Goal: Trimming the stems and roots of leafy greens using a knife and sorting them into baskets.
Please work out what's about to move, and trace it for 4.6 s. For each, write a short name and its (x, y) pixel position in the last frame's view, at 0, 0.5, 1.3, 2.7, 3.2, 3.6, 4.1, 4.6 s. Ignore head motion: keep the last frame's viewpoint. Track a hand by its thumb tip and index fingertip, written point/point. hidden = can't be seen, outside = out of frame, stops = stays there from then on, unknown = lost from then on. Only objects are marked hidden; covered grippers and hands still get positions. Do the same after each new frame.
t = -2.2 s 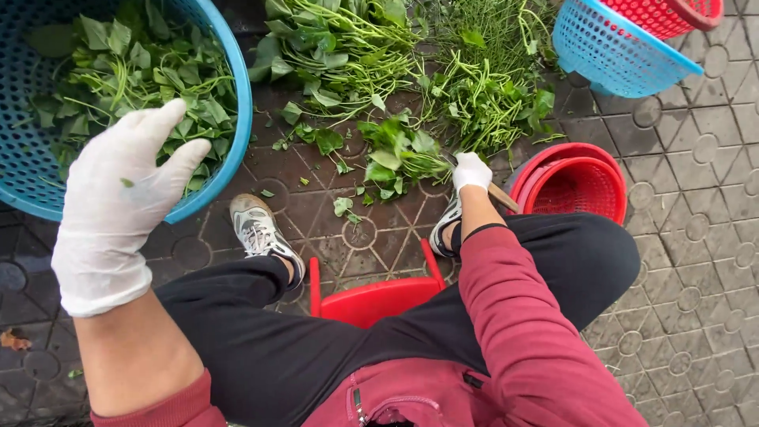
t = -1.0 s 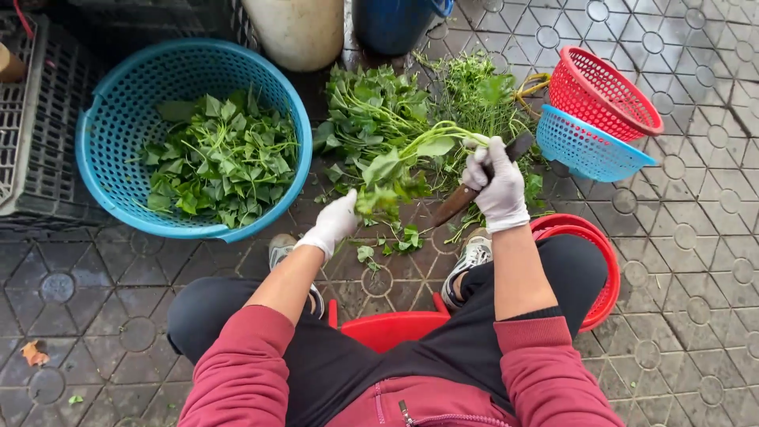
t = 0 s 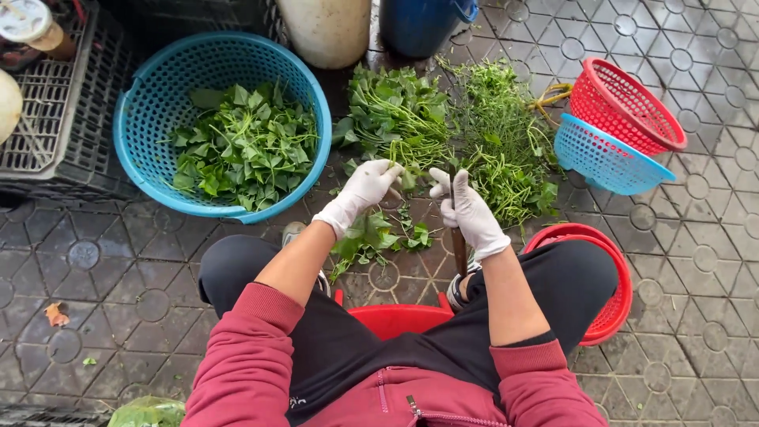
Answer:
dark-handled knife: (457, 225) (457, 219) (456, 209) (417, 233) (409, 250) (404, 262) (433, 210) (480, 206)
bunch of leafy green stems: (412, 176) (399, 184) (435, 178) (370, 170) (204, 162) hidden hidden hidden
small bunch of leafy green stems: (365, 237) (365, 237) (365, 237) hidden (348, 232) (339, 217) (358, 178) (400, 197)
left hand: (398, 167)/(403, 170) (405, 191)/(394, 196) (430, 216)/(436, 188) (416, 193)/(413, 200) (316, 154)/(286, 125) unknown
right hand: (460, 167)/(426, 172) (403, 184)/(405, 178) (463, 167)/(453, 162) (420, 169)/(419, 178) (358, 266)/(353, 252) (373, 230)/(375, 234) (433, 168)/(435, 175) (461, 165)/(459, 155)

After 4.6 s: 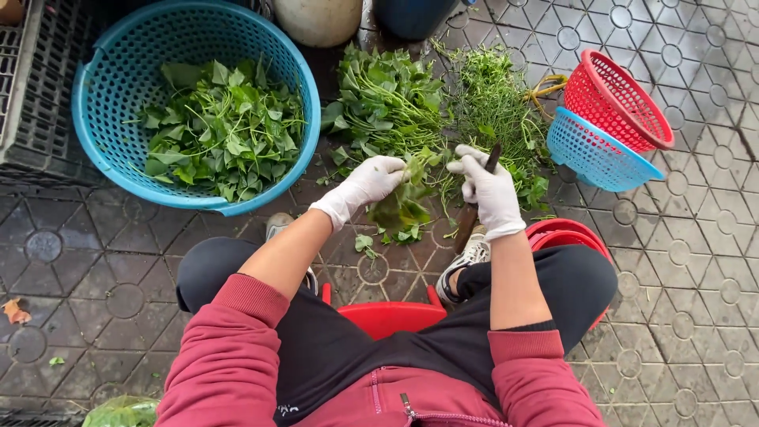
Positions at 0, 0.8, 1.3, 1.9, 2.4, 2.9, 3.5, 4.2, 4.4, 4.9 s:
dark-handled knife: (477, 199) (462, 194) (453, 195) (464, 197) (473, 199) (466, 191) (459, 199) (425, 214) (425, 215) (432, 208)
small bunch of leafy green stems: (404, 195) (397, 171) (417, 162) (415, 162) (413, 177) (422, 176) (411, 182) (407, 179) (407, 180) (401, 175)
left hand: (406, 174)/(408, 179) (371, 128)/(370, 115) (407, 168)/(404, 159) (413, 178)/(404, 179) (355, 175)/(348, 177) (415, 153)/(405, 154) (404, 170)/(407, 171) (403, 176)/(399, 171) (407, 183)/(403, 176) (378, 161)/(374, 174)
right hand: (459, 156)/(457, 145) (457, 145)/(459, 156) (452, 145)/(453, 158) (417, 172)/(423, 169) (470, 158)/(465, 165) (466, 156)/(459, 169) (434, 167)/(435, 160) (420, 156)/(418, 170) (422, 156)/(420, 172) (444, 158)/(430, 161)

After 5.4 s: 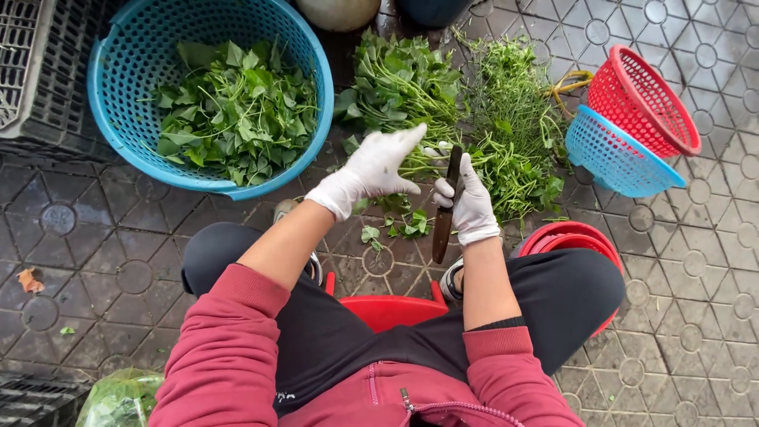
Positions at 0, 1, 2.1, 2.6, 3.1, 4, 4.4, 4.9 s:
dark-handled knife: (447, 204) (439, 220) (455, 195) (458, 182) (463, 168) (450, 206) (443, 204) (435, 215)
small bunch of leafy green stems: (415, 164) (391, 181) hidden hidden hidden hidden hidden hidden
long leafy green sprigs: hidden hidden hidden (399, 112) (391, 166) (402, 195) (412, 197) (420, 188)
left hand: (417, 190)/(423, 124) (425, 185)/(422, 184) (345, 120)/(332, 78) (366, 147)/(356, 112) (374, 140)/(374, 117) (408, 168)/(413, 166) (423, 186)/(413, 173) (399, 179)/(401, 175)
right hand: (464, 155)/(444, 150) (464, 151)/(466, 153) (422, 200)/(420, 204) (428, 160)/(429, 151) (438, 158)/(444, 157) (422, 164)/(434, 156) (420, 163)/(431, 163) (418, 163)/(427, 170)

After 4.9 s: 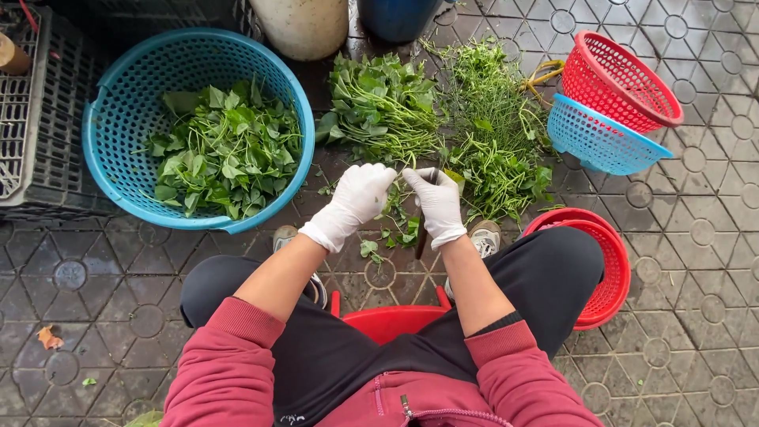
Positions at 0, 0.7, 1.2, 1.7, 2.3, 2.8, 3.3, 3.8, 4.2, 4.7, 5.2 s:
dark-handled knife: (426, 217) (435, 213) (429, 220) (424, 228) (432, 210) (431, 219) (439, 210) (434, 209) (434, 213) (441, 208) (423, 214)
long leafy green sprigs: (398, 192) (401, 191) (390, 196) (382, 167) (381, 161) (411, 178) (410, 177) (391, 180) (386, 162) (414, 179) (398, 194)
left hand: (387, 187)/(389, 183) (400, 202)/(391, 193) (391, 180)/(391, 183) (399, 187)/(399, 186) (402, 179)/(401, 174) (408, 183)/(409, 184) (405, 180)/(403, 174) (391, 169)/(392, 167) (404, 184)/(407, 150) (413, 181)/(413, 177) (394, 196)/(389, 195)
right hand: (402, 169)/(412, 174) (406, 170)/(417, 173) (413, 170)/(409, 171) (409, 161)/(408, 160) (447, 154)/(421, 155) (433, 156)/(423, 158) (442, 156)/(423, 152) (449, 155)/(424, 157) (454, 154)/(425, 152) (465, 151)/(433, 147) (428, 142)/(424, 151)

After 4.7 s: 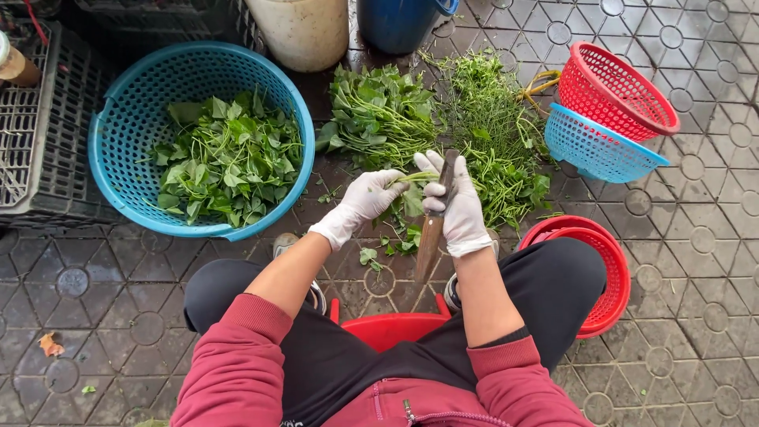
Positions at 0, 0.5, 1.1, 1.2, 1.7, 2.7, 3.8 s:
dark-handled knife: (436, 213) (418, 220) hidden hidden hidden hidden (407, 251)
long leafy green sprigs: (409, 185) (395, 200) (232, 133) (232, 133) (232, 133) hidden hidden
left hand: (408, 187)/(409, 183) (390, 202)/(386, 201) (222, 140)/(187, 132) (251, 152)/(222, 146) (321, 180)/(309, 149) (376, 171)/(378, 180) (281, 146)/(266, 143)
right hand: (458, 157)/(427, 153) (422, 149)/(419, 158) (428, 180)/(427, 179) (421, 181)/(418, 177) (392, 184)/(392, 182) (459, 156)/(425, 162) (415, 211)/(410, 217)

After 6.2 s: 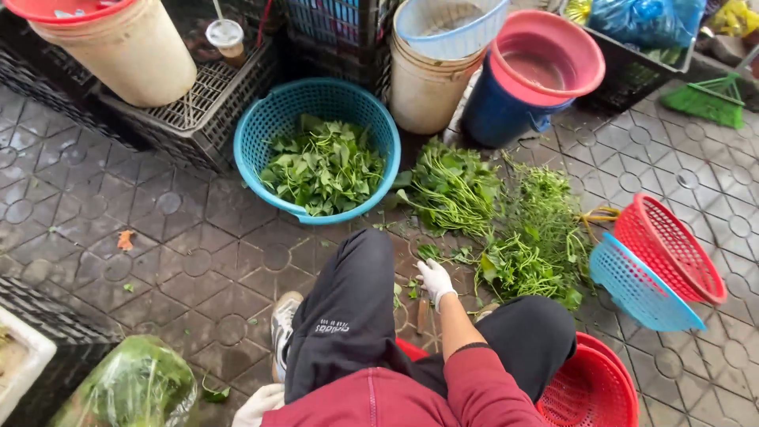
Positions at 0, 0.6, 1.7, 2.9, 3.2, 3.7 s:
left hand: (292, 389)/(294, 380) (283, 380)/(283, 356) (276, 350)/(280, 344) (280, 369)/(281, 361) (301, 358)/(306, 340) (289, 381)/(291, 382)
right hand: (419, 262)/(428, 260) (410, 246)/(421, 241) (301, 302)/(299, 295) (291, 314)/(301, 306) (305, 307)/(313, 299) (273, 349)/(297, 338)

